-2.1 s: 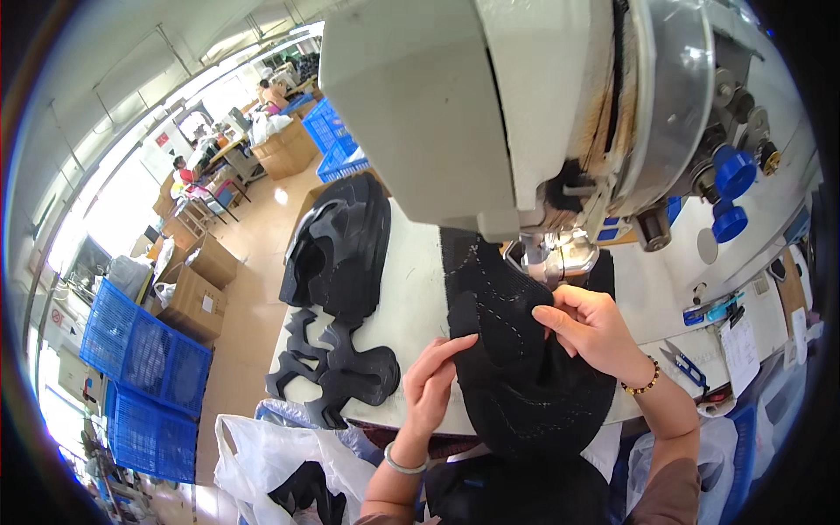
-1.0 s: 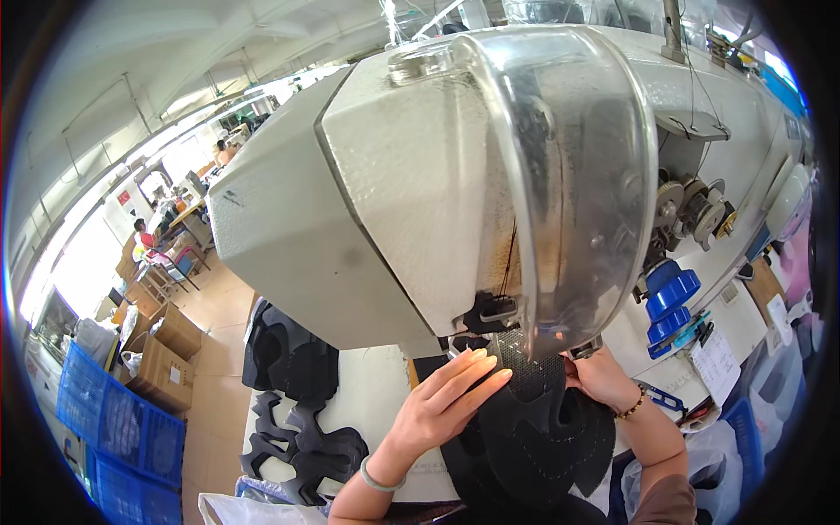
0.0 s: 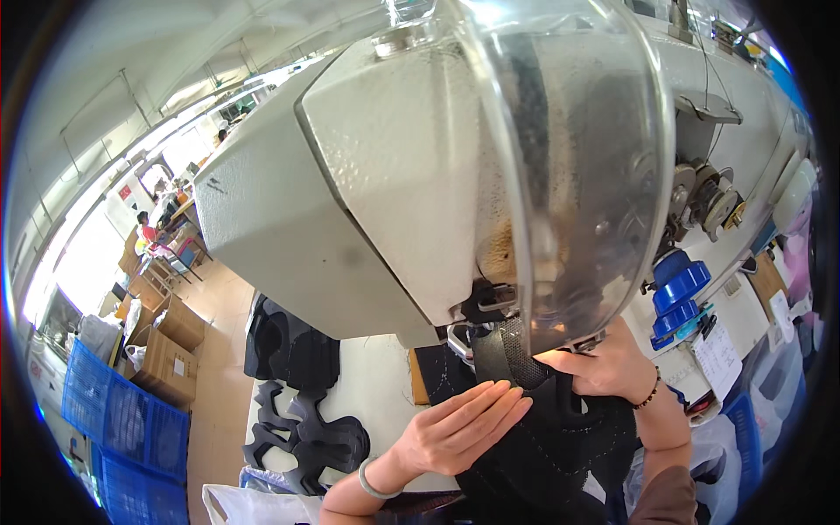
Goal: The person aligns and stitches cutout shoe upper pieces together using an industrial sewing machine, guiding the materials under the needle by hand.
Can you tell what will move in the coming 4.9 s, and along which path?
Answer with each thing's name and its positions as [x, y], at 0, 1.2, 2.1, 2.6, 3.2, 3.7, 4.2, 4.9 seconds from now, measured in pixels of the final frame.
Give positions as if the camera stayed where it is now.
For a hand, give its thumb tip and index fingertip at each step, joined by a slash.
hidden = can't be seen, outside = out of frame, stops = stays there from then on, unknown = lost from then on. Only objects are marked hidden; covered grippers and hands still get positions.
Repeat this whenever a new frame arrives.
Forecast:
black mesh shoe upper: [545, 430] [516, 415] [514, 405] [512, 411] [503, 401] [507, 410] [512, 408] [513, 416]
left hand: [498, 413]/[521, 400] [434, 385]/[467, 368] [468, 367]/[478, 340] [457, 354]/[469, 327] [457, 358]/[472, 329] [483, 419]/[487, 378] [483, 373]/[492, 341] [477, 382]/[491, 349]
right hand: [575, 367]/[542, 361] [555, 338]/[543, 326] [542, 373]/[540, 364] [548, 365]/[539, 355] [498, 429]/[509, 373] [501, 427]/[510, 348] [566, 345]/[528, 318] [565, 350]/[529, 337]

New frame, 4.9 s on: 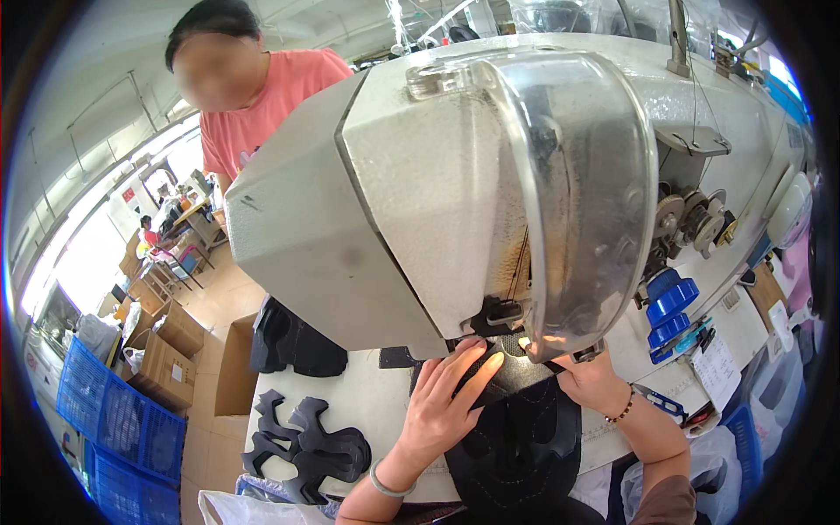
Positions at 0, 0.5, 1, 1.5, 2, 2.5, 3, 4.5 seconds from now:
black mesh shoe upper: [514, 427] [517, 426] [517, 424] [519, 425] [505, 418] [499, 400] [504, 412] [504, 412]
translucent plastic bag of black pieces: hidden hidden hidden hidden [732, 477] [716, 496] [680, 501] hidden
left hand: [482, 392]/[496, 359] [491, 385]/[511, 364] [488, 380]/[507, 361] [507, 377]/[517, 360] [488, 365]/[493, 350] [461, 365]/[472, 342] outside/[637, 511] unknown
right hand: [567, 362]/[533, 348] [575, 349]/[543, 334] [563, 353]/[540, 346] [564, 358]/[531, 342] [531, 398]/[537, 356] [673, 454]/[675, 456] unknown

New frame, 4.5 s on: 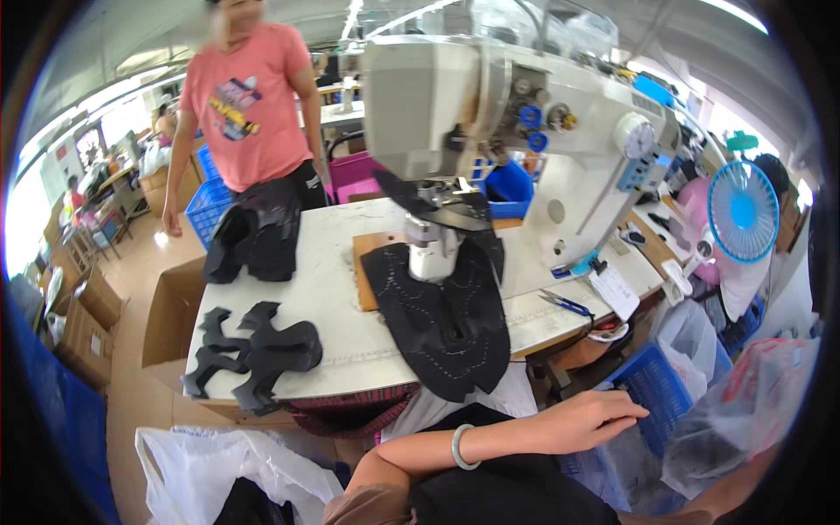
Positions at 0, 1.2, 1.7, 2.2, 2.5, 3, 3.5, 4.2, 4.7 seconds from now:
black mesh shoe upper: [440, 302] [440, 302] [440, 302] [440, 302] [440, 302] [456, 308] [457, 312] [452, 312] [448, 308]
translucent plastic bag of black pieces: [738, 413] [101, 30] [241, 14] [164, 65] [269, 163] stops

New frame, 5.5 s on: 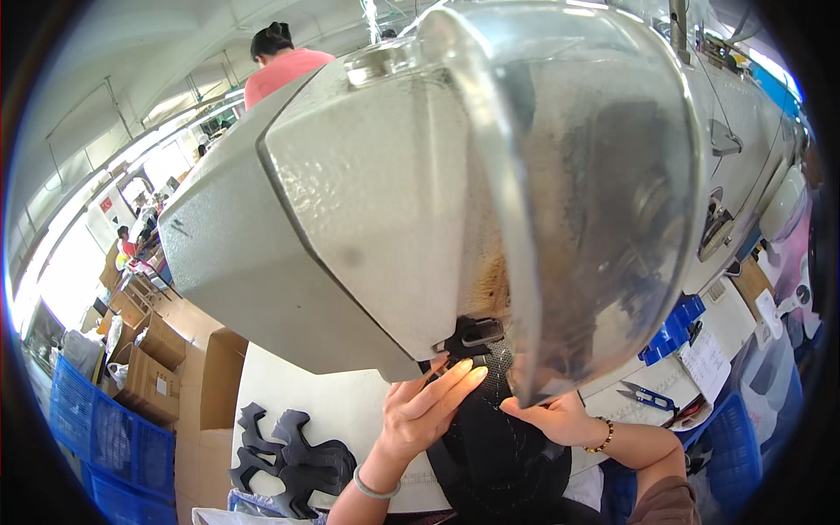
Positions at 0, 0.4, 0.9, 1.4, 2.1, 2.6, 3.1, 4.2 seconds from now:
black mesh shoe upper: [501, 444] [499, 446] [511, 435] [517, 433] [506, 452] [513, 444] [516, 450] [505, 437]
black cutout overlay piece: hidden hidden hidden hidden [271, 501] [513, 428] [520, 401] [511, 400]
left hand: [451, 393]/[473, 374] [439, 401]/[472, 377] [427, 408]/[450, 384] [387, 412]/[374, 393] [232, 463]/[263, 480] [508, 432]/[507, 441] [472, 433]/[463, 401] [452, 406]/[437, 393]
right hand: [505, 406]/[511, 412] [514, 402]/[507, 383] [565, 307]/[571, 279] [571, 514]/[565, 469] [520, 431]/[523, 376] [521, 414]/[522, 404] [563, 396]/[576, 372] [522, 429]/[545, 416]

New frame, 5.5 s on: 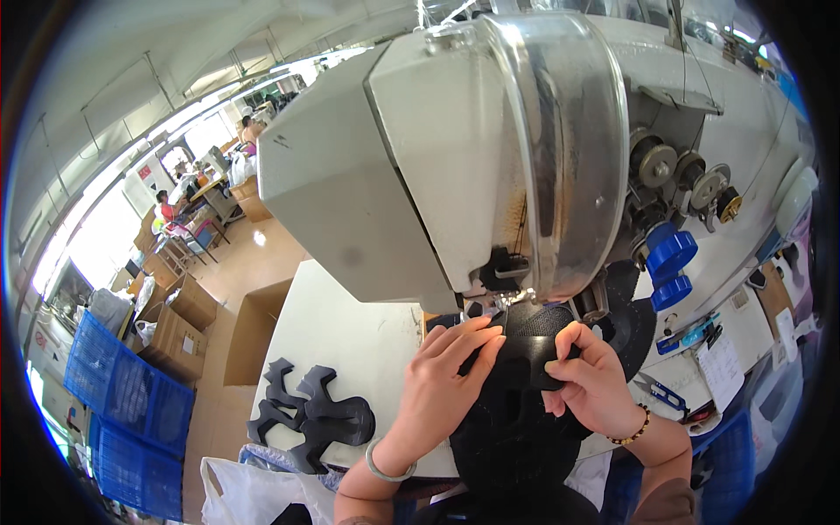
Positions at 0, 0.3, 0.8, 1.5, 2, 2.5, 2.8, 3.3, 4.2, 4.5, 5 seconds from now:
black mesh shoe upper: [522, 400] [527, 401] [527, 409] [524, 415] [526, 420] [530, 416] [531, 409] [537, 408] [534, 403] [533, 408] [523, 414]
black cutout overlay piece: [528, 357] [534, 351] [540, 352] [539, 359] [532, 363] [537, 377] [523, 365] [526, 366] [522, 370] [518, 370] [512, 369]
left hand: [496, 346]/[495, 331] [503, 341]/[500, 326] [509, 339]/[504, 325] [504, 340]/[503, 327] [499, 372]/[515, 352] [478, 368]/[511, 342] [466, 371]/[469, 356] [555, 400]/[553, 389] [496, 371]/[482, 387] [480, 355]/[479, 377] [471, 341]/[472, 367]
right hand: [551, 367]/[561, 354] [553, 357]/[565, 340] [560, 349]/[557, 327] [563, 341]/[554, 320] [526, 360]/[541, 352] [591, 352]/[601, 337] [576, 378]/[586, 372] [573, 379]/[585, 372] [573, 375]/[569, 362] [573, 385]/[566, 369] [563, 385]/[560, 370]

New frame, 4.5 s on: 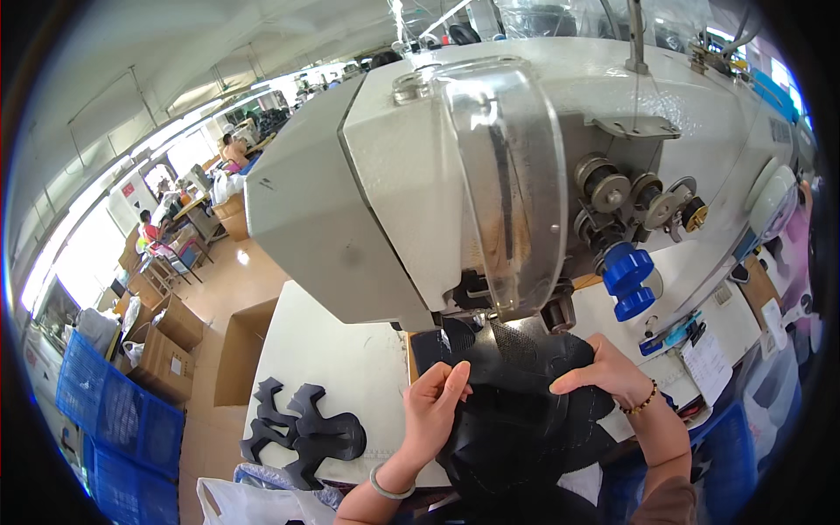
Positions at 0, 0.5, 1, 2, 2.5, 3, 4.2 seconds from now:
black mesh shoe upper: [518, 413] [508, 419] [502, 419] [492, 423] [495, 408] stops
black cutout overlay piece: [501, 378] [496, 377] [491, 380] [472, 378] [474, 377] [468, 384] [470, 386]
left hand: [463, 365]/[464, 387] [454, 353]/[456, 377] [454, 332]/[448, 351] [475, 382]/[479, 347] [458, 361]/[472, 343] [468, 357]/[467, 338] [460, 369]/[476, 347]
right hand: [556, 390]/[549, 375] [545, 390]/[542, 377] [538, 370]/[532, 333] [491, 362]/[489, 357] [497, 355]/[502, 374] [486, 378]/[483, 405] [486, 378]/[483, 385]

